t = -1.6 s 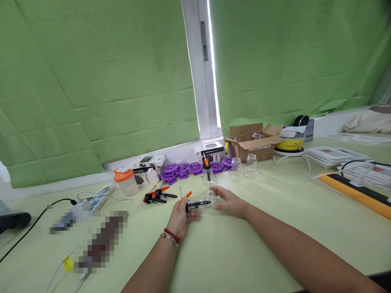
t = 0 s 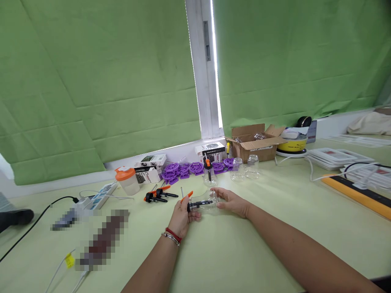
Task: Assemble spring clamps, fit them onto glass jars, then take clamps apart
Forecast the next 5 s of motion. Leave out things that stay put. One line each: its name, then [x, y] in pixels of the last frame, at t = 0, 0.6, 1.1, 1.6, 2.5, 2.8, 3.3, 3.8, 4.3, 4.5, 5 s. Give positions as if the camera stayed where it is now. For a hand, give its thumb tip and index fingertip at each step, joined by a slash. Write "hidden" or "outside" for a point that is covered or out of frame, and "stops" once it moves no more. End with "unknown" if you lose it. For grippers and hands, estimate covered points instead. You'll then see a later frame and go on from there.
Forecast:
right hand: [217, 205]/[210, 190] [216, 197]/[209, 196] [216, 193]/[213, 200] [216, 196]/[212, 187] [215, 197]/[214, 203] [216, 193]/[211, 200] [218, 213]/[212, 188] [216, 204]/[210, 191] [214, 197]/[211, 198] [215, 193]/[212, 201] [217, 211]/[212, 185]

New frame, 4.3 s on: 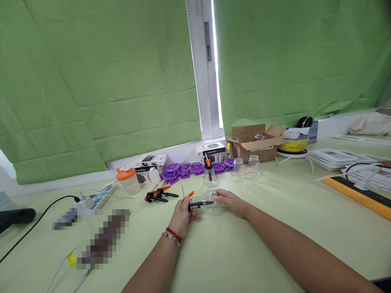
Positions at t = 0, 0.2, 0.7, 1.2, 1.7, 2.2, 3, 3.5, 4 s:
right hand: [215, 197]/[211, 198] [215, 193]/[213, 201] [217, 211]/[213, 185] [216, 209]/[210, 194] [214, 197]/[213, 206] [217, 216]/[211, 190] [217, 213]/[212, 194] stops

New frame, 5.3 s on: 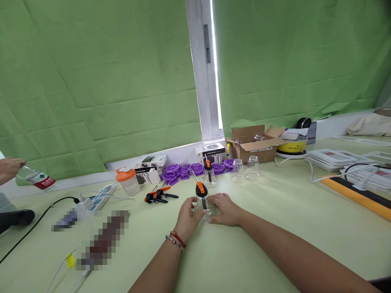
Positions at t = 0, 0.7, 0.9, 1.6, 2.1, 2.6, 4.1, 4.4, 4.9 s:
black and orange pump sprayer head: [202, 192] [195, 183] [191, 174] [191, 169] stops
clear glass jar: [205, 209] [197, 199] [193, 188] [193, 181] stops
black and orange pump sprayer head: [162, 193] [162, 193] [162, 193] [162, 193] [162, 193] [162, 194] [174, 199] stops
clear glass jar: [238, 171] [238, 171] [238, 171] [238, 171] [238, 171] [237, 172] [237, 172] [238, 176] [233, 189]
left hand: [205, 210]/[199, 202] [197, 204]/[189, 195] [195, 203]/[187, 194] [194, 202]/[187, 195] [189, 202]/[184, 196] [163, 198]/[161, 190] [174, 204]/[173, 197] [174, 202]/[172, 195] [181, 202]/[176, 192]
right hand: [210, 224]/[207, 205] [201, 205]/[201, 189] [195, 194]/[199, 180] [199, 191]/[200, 177] [236, 186]/[238, 180] [233, 180]/[245, 167] [234, 181]/[245, 172] [235, 185]/[244, 175] [235, 199]/[236, 182]

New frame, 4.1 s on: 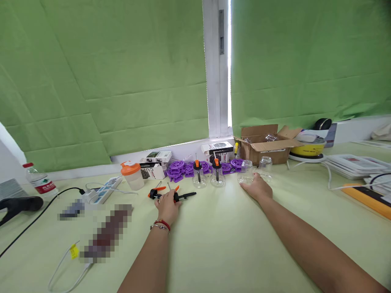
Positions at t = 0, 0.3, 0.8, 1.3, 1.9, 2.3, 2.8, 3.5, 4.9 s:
black and orange pump sprayer head: [178, 197] [177, 196] [180, 197] [187, 200] [194, 203] [199, 204] stops
clear glass jar: [246, 173] [246, 178] [241, 191] [229, 197] [221, 203] [220, 204] stops
left hand: [178, 202]/[177, 194] [178, 200]/[176, 192] [186, 200]/[181, 190] [192, 206]/[188, 193] [201, 209]/[196, 197] [206, 212]/[201, 199] [207, 211]/[202, 199] stops
right hand: [242, 182]/[254, 174] [242, 187]/[253, 177] [242, 201]/[244, 184] [244, 205]/[231, 187] [234, 212]/[222, 193] [232, 213]/[221, 194] [232, 213]/[220, 195] [232, 215]/[219, 196] [229, 216]/[224, 192]

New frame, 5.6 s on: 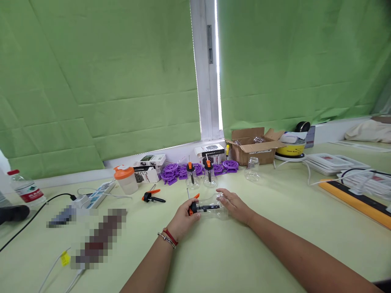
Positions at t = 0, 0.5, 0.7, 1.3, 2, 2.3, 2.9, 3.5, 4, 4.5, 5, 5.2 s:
right hand: [221, 198]/[216, 192] [221, 215]/[217, 190] [221, 213]/[217, 192] [221, 197]/[217, 204] [221, 200]/[215, 195] [221, 216]/[215, 190] [220, 213]/[216, 191] [221, 198]/[212, 201] [221, 216]/[217, 188] [221, 213]/[216, 192] [221, 200]/[214, 206] [221, 200]/[214, 206]

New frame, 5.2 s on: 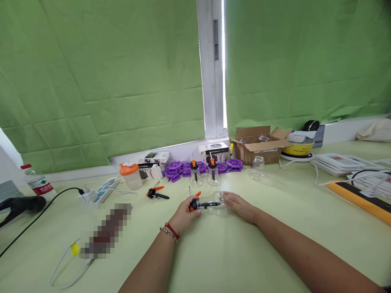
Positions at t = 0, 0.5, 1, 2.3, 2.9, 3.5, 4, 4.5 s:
right hand: [225, 198]/[218, 204] [225, 214]/[219, 189] [224, 212]/[219, 189] [226, 194]/[218, 198] [225, 211]/[220, 186] [224, 206]/[218, 191] [226, 195]/[215, 199] [225, 216]/[219, 188]

